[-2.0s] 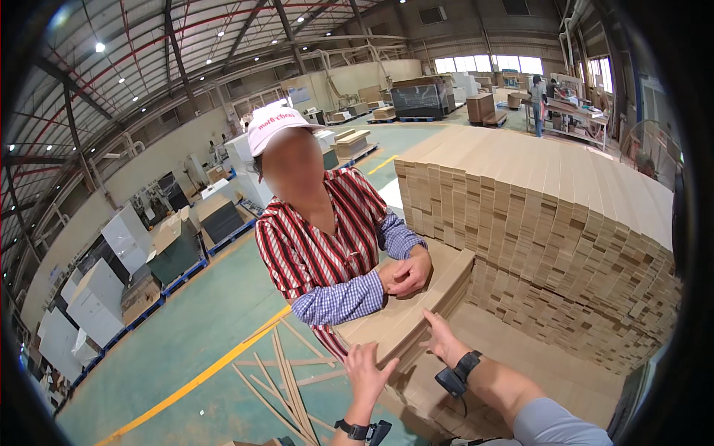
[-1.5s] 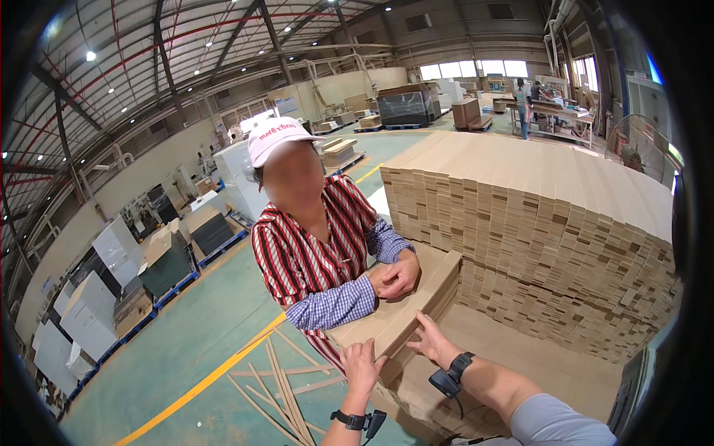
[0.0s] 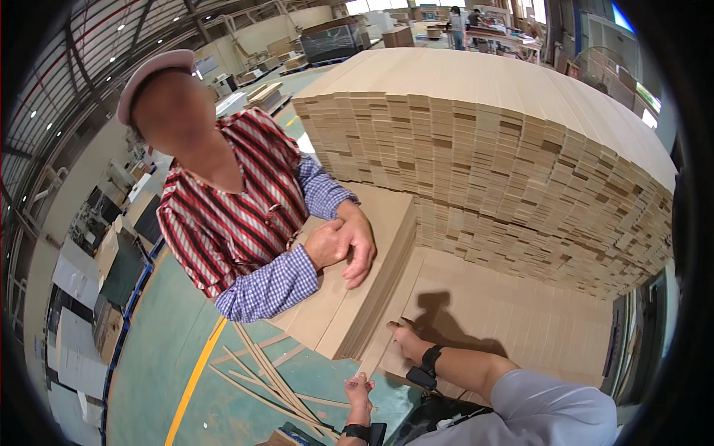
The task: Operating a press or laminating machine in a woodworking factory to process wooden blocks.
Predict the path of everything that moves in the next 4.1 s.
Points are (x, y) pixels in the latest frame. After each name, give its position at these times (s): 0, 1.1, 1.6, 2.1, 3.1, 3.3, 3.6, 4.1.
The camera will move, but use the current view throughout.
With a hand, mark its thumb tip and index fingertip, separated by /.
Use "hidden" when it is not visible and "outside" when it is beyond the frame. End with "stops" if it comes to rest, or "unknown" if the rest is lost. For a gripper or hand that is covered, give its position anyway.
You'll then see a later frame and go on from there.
left hand: (361, 375)/(359, 378) (370, 364)/(368, 364) (376, 362)/(376, 361) (377, 291)/(382, 293) unknown
right hand: (390, 326)/(389, 323) (437, 307)/(433, 314) (544, 300)/(537, 305) (623, 325)/(615, 320) (649, 341)/(646, 331) (638, 338)/(635, 332) (583, 356)/(580, 361) (565, 373)/(561, 378)

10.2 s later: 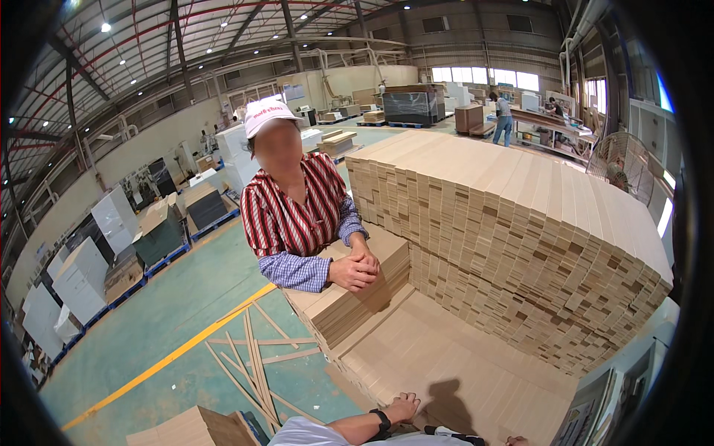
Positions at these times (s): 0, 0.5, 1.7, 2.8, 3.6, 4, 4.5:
left hand: (414, 408)/(415, 402) (411, 417)/(415, 401) (412, 411)/(415, 401) (413, 413)/(416, 400) (431, 397)/(425, 392) outside unknown

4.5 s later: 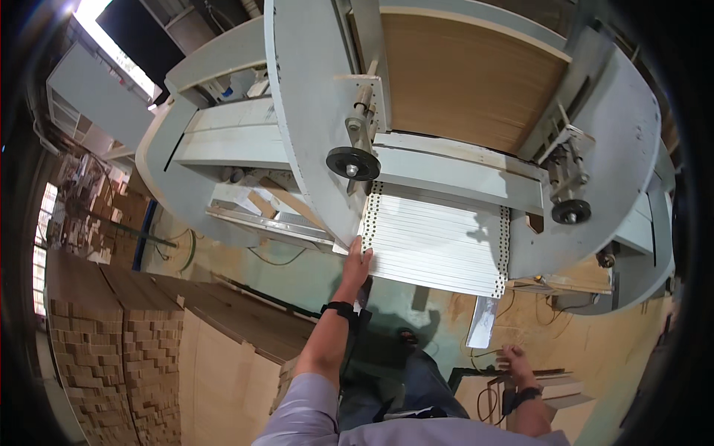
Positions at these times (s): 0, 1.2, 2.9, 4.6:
thick bundle of white-edged wooden strips: (433, 275) (433, 298) (315, 276) outside
left hand: (370, 250)/(359, 237) (388, 307)/(385, 273) (294, 394)/(276, 381) outside
right hand: (506, 349)/(505, 351) (496, 312)/(507, 296) (356, 299)/(344, 267) outside

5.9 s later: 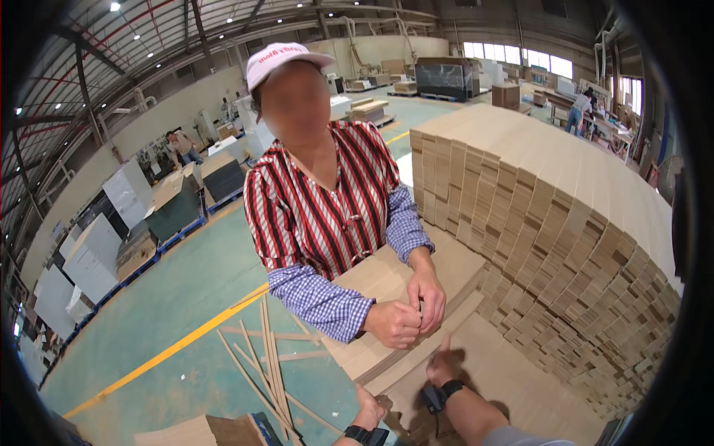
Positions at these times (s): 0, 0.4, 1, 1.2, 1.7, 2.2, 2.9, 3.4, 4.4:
left hand: (357, 382)/(371, 380) (355, 380)/(368, 373) (353, 384)/(358, 375) (346, 381)/(367, 372) (423, 417)/(420, 422) (433, 429)/(424, 431) (432, 428)/(424, 438) (429, 428)/(415, 431) (428, 428)/(413, 428)
right hand: (449, 338)/(441, 341) (442, 345)/(443, 338) (582, 367)/(570, 358) unknown

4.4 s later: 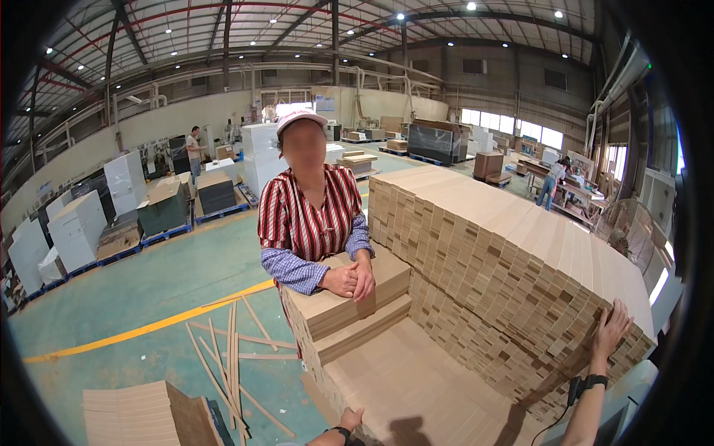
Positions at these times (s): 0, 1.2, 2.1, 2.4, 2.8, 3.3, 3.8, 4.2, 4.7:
left hand: (364, 409)/(351, 411) (361, 409)/(350, 411) (361, 411)/(352, 412) (360, 408)/(350, 409) (361, 410)/(349, 412) (357, 405)/(350, 408) (409, 400)/(402, 402) (382, 412)/(377, 417) (385, 428)/(377, 438)

